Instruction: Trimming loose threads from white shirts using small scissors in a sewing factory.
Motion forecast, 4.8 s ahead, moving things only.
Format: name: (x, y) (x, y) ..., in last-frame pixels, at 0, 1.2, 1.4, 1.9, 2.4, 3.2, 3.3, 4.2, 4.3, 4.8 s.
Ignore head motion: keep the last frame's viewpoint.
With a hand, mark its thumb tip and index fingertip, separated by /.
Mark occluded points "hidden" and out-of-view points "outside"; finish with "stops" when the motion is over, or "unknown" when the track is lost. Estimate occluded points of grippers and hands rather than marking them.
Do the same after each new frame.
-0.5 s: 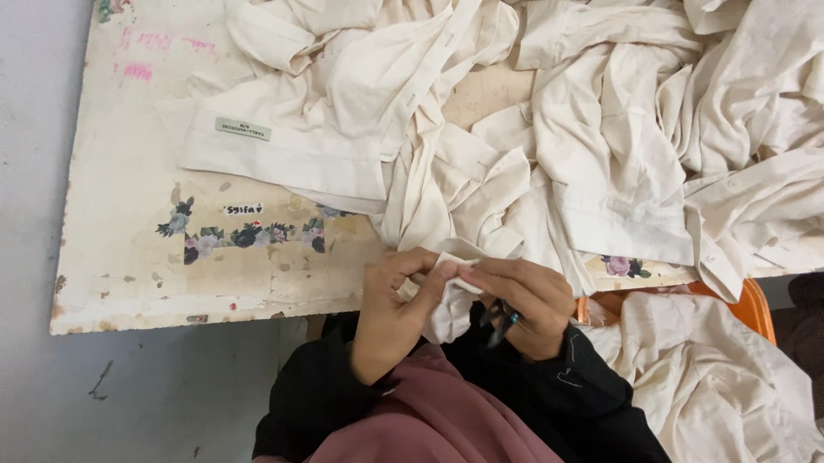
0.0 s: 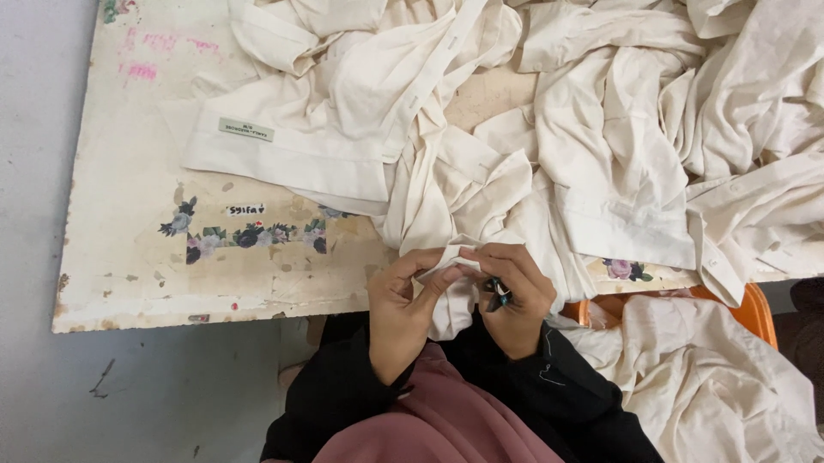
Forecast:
small black and teal scissors: (497, 295) (488, 308) (499, 309) (546, 253) (523, 331) (527, 310) (518, 307) (491, 292) (491, 292) (502, 294)
left hand: (458, 269)/(463, 261) (450, 283)/(417, 263) (443, 274)/(431, 253) (472, 303)/(448, 293) (453, 297)/(458, 293) (450, 293)/(453, 284) (446, 290)/(452, 281) (434, 294)/(431, 284) (435, 296)/(434, 286) (433, 297)/(437, 293)
right hand: (477, 257)/(467, 254) (469, 267)/(462, 260) (475, 263)/(465, 271) (502, 243)/(500, 252) (463, 296)/(468, 274) (469, 279)/(471, 273) (480, 267)/(470, 277) (461, 301)/(479, 278) (462, 300)/(477, 279) (488, 291)/(501, 281)

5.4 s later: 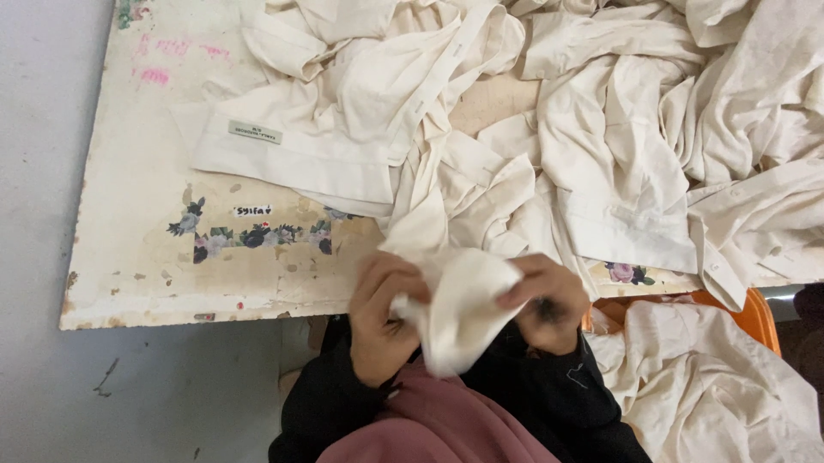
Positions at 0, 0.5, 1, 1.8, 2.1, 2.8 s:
white shirt with collar label: (418, 154) (419, 154) (412, 141) (430, 133) (505, 144) (564, 132)
small black and teal scissors: (546, 310) (538, 349) (709, 240) (810, 117) outside outside
left hand: (437, 305)/(419, 283) (392, 306)/(391, 306) (395, 224)/(360, 170) (121, 120)/(89, 77) (451, 274)/(455, 173) (555, 180)/(537, 165)
right hand: (510, 307)/(505, 296) (490, 335)/(524, 309) (692, 185)/(730, 171) (752, 94)/(772, 75) outside outside

